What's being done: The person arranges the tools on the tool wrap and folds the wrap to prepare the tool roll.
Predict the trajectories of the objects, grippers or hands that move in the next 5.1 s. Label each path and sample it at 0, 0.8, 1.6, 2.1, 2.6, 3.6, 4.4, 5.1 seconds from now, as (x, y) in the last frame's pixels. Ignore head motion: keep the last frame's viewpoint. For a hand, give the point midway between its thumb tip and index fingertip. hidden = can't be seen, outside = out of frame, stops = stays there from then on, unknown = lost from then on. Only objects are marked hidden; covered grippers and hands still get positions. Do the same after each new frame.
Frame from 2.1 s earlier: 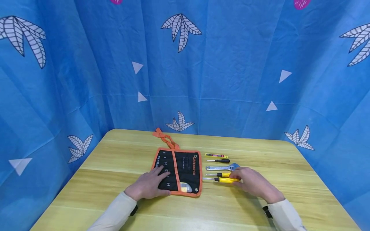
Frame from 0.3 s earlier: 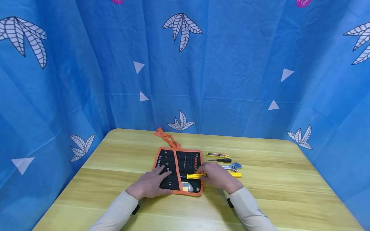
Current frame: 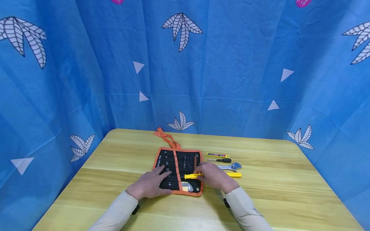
right hand: (196, 175) (198, 177) (198, 177) (196, 177) (195, 176) (194, 176) (192, 177) (187, 176)

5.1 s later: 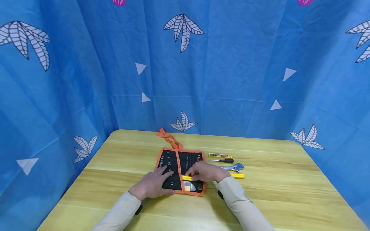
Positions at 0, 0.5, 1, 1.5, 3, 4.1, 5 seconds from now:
right hand: (189, 177) (188, 176) (187, 176) (188, 177) (209, 175) (234, 173) (236, 174)

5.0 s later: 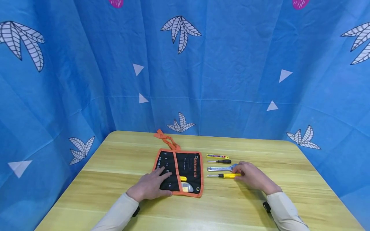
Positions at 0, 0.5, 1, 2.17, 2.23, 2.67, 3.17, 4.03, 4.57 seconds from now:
yellow-handled screwdriver: (225, 175) (225, 176) (225, 174) (211, 172) (210, 172) (205, 173) (203, 171) (196, 172) (193, 173)
right hand: (233, 175) (234, 177) (234, 176) (220, 173) (219, 173) (215, 173) (212, 172) (205, 172) (203, 172)

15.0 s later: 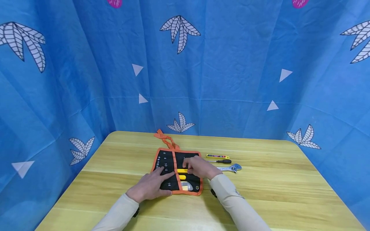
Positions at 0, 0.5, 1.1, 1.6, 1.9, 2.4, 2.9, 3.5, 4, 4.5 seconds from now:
right hand: (186, 169) (184, 169) (183, 170) (182, 170) (183, 170) (191, 168) (202, 169) (217, 164) (226, 164) (230, 169)

